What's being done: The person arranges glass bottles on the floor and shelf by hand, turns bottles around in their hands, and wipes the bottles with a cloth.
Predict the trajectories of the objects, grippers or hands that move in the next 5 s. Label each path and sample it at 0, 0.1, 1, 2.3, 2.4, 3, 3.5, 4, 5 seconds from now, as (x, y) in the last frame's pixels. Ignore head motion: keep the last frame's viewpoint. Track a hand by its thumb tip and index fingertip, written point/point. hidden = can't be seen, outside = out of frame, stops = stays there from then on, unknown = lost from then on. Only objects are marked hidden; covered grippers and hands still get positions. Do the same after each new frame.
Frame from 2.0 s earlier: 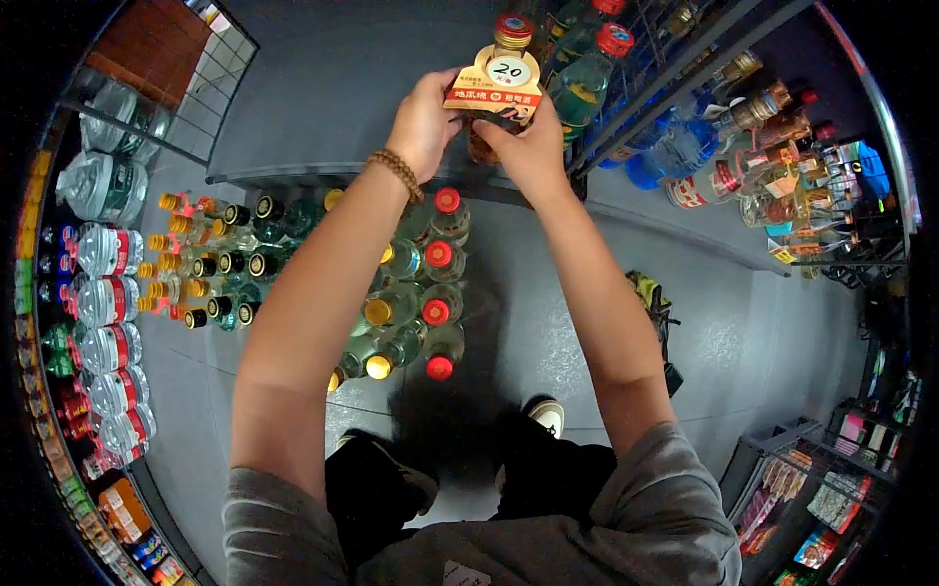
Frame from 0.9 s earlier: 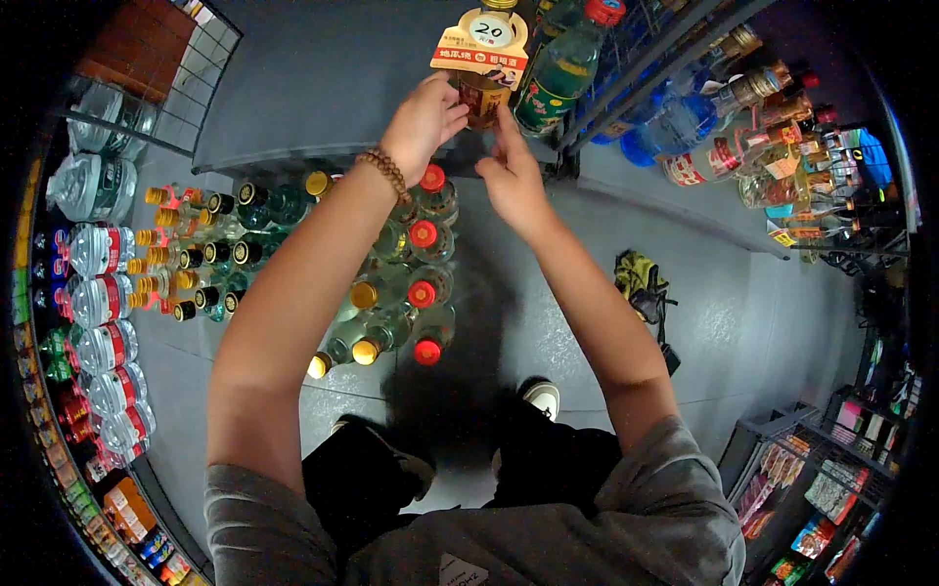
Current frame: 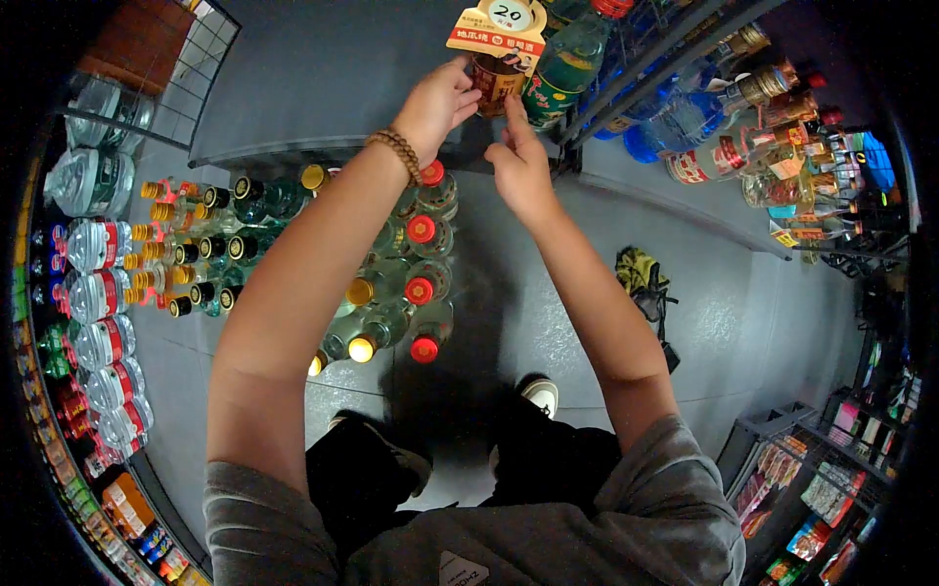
brown-labeled bottle with a '20' price tag: (499, 56) (499, 56) (477, 69) stops
left hand: (465, 74)/(459, 59) (465, 73)/(464, 60) (331, 109)/(316, 164) (296, 300)/(301, 285) (299, 299)/(303, 285) (297, 299)/(302, 280) (283, 273)/(290, 253) (335, 184)/(318, 162) (350, 176)/(342, 166)
right hand: (491, 148)/(512, 96) (491, 148)/(511, 96) (544, 139)/(537, 164) (471, 227)/(452, 166) (470, 217)/(455, 149) (464, 244)/(422, 198) (460, 258)/(413, 224) (465, 252)/(428, 215) (310, 167)/(336, 139)

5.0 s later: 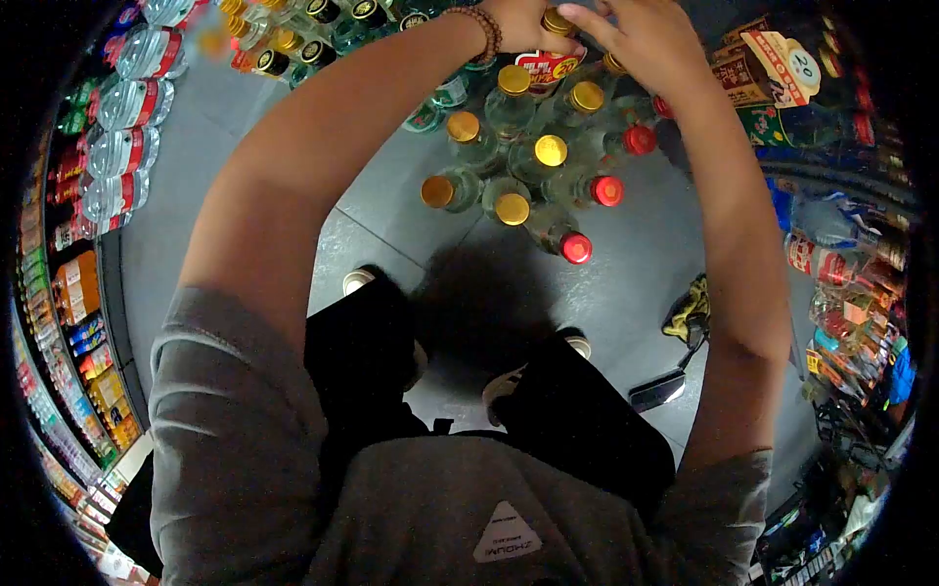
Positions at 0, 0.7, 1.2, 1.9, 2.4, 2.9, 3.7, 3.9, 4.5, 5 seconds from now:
yellow-green and black cloth: (688, 311) (688, 311) (692, 308) outside outside (627, 47) (686, 41) (634, 69) (623, 96) (515, 54)
left hand: (571, 49)/(556, 36) (577, 54)/(566, 23) (572, 53)/(557, 42) (572, 55)/(564, 37) (578, 53)/(569, 41) (589, 68)/(596, 30) (589, 62)/(595, 27) (559, 97)/(573, 64) (553, 102)/(558, 73) (495, 107)/(502, 63)
right hand: (579, 12)/(611, 12) (675, 30)/(677, 34) (684, 302)/(712, 298) outside (708, 54)/(673, 8) (681, 88)/(645, 46) (758, 90)/(738, 35) (703, 125)/(681, 71) (670, 115)/(650, 96) (590, 61)/(574, 29)

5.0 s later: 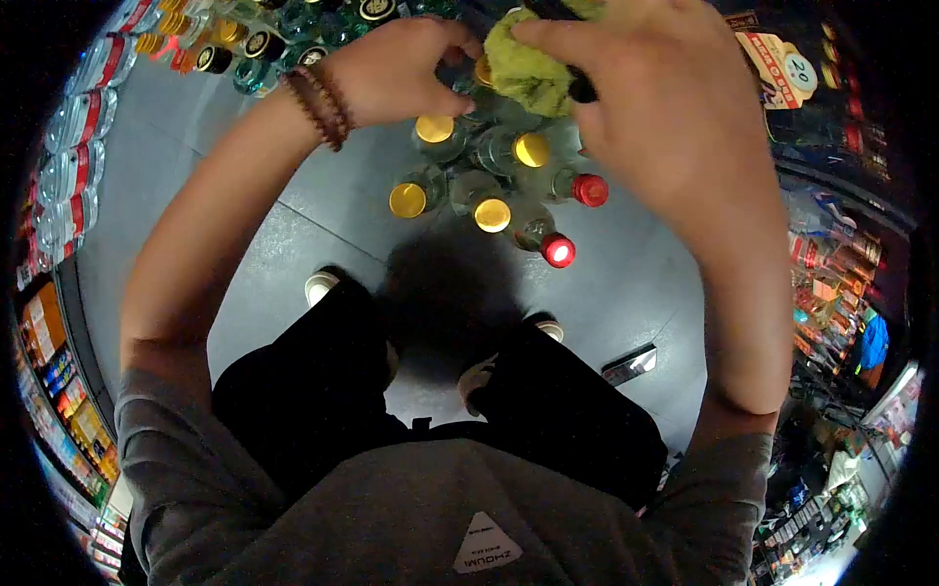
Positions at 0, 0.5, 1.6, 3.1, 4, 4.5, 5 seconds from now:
yellow-green and black cloth: (537, 62) (521, 72) (539, 157) (654, 237) (583, 391) (772, 336) (721, 304)
left hand: (472, 101)/(478, 50) (481, 93)/(467, 76) (494, 161)/(495, 116) (503, 154)/(510, 116) (485, 394)/(566, 257) (712, 374)/(679, 328) (714, 437)/(686, 418)
right hand: (605, 66)/(587, 26) (551, 62)/(545, 56) (588, 164)/(544, 128) (701, 263)/(697, 180) (656, 440)/(595, 390) (827, 344)/(826, 283) (808, 300)/(764, 205)

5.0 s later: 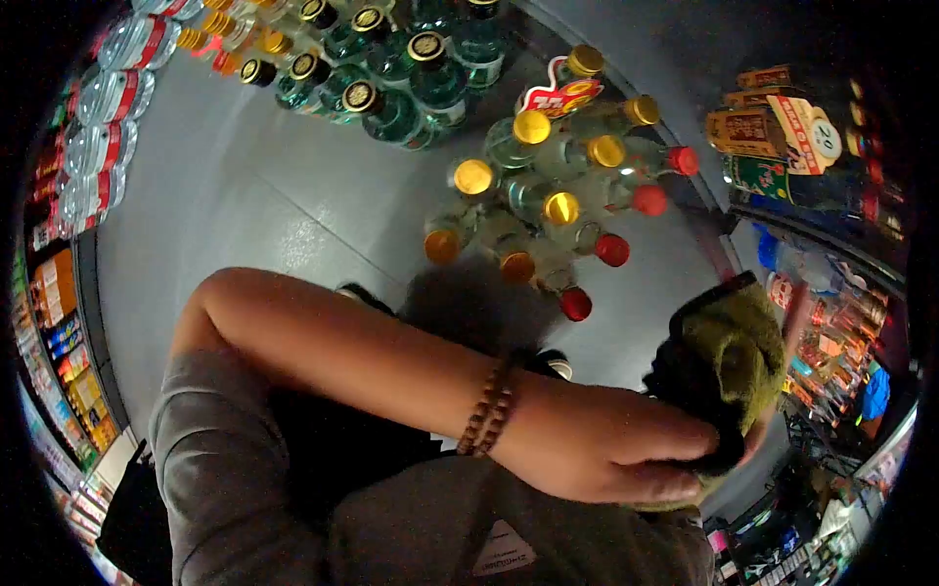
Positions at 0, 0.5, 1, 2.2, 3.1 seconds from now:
yellow-green and black cloth: (719, 374) (670, 385) (547, 412) (419, 266) (466, 387)
left hand: (694, 492)/(674, 472) (688, 491)/(687, 461) (381, 325)/(408, 285) (454, 233)/(465, 213) (465, 252)/(469, 207)
right hand: (797, 378)/(774, 276) (697, 463)/(714, 373) (573, 462)/(565, 421) (457, 335)/(446, 233) (509, 452)/(474, 366)

